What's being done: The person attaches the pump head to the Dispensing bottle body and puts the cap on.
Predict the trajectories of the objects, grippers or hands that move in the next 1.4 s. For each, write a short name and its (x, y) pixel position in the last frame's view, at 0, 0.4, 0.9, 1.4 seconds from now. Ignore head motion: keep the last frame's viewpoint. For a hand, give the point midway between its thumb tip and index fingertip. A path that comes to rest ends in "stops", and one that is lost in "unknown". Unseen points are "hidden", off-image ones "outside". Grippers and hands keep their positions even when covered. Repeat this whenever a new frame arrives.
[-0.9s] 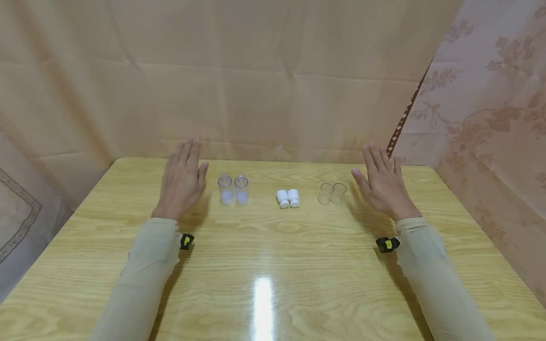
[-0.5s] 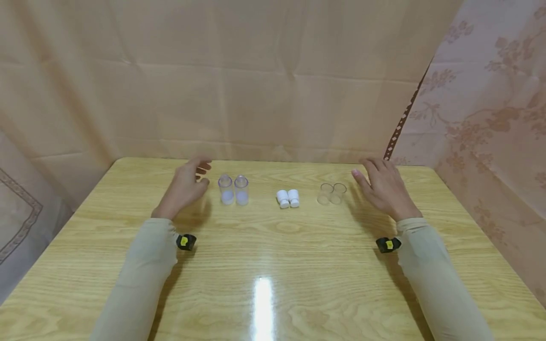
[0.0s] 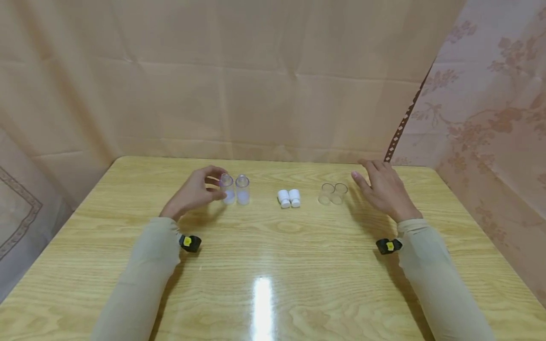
clear dispensing bottle body: (228, 189) (227, 190) (228, 189) (223, 178)

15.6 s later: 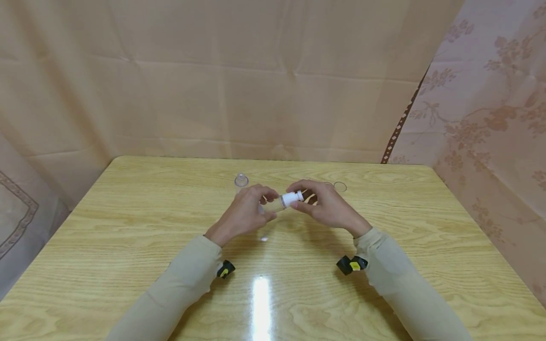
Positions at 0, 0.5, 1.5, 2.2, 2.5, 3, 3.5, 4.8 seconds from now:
right hand: (290, 199) (290, 199) (290, 199) (289, 197) (289, 198) (289, 199) (289, 199) (302, 194)

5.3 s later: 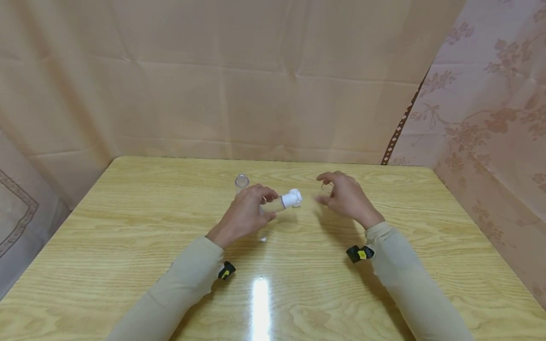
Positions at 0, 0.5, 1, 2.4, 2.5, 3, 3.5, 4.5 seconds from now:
clear plastic cap: (326, 192) (326, 192) (326, 193) (313, 188) (311, 188) (308, 189) (303, 192) (296, 195)
right hand: (318, 189) (321, 189) (321, 192) (315, 186) (314, 185) (311, 186) (306, 189) (299, 195)

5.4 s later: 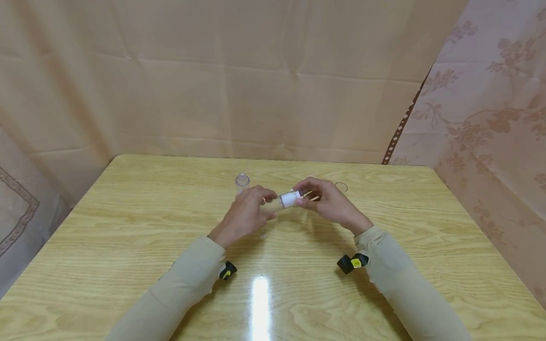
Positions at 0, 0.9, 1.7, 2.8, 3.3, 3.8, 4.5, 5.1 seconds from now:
clear dispensing bottle body: (271, 205) (272, 206) (271, 205) (263, 199) (246, 187) (224, 170) (211, 175) (222, 176)
white pump head: (290, 199) (290, 200) (290, 200) (281, 192) (262, 173) (231, 147) (208, 154) (218, 156)
clear plastic cap: (293, 198) (294, 198) (294, 198) (284, 190) (265, 170) (233, 143) (207, 150) (217, 152)
left hand: (278, 208) (278, 207) (280, 207) (271, 202) (252, 185) (229, 164) (213, 165) (222, 168)
right hand: (296, 198) (295, 199) (295, 198) (300, 188) (306, 195) (308, 201) (305, 205) (302, 207)

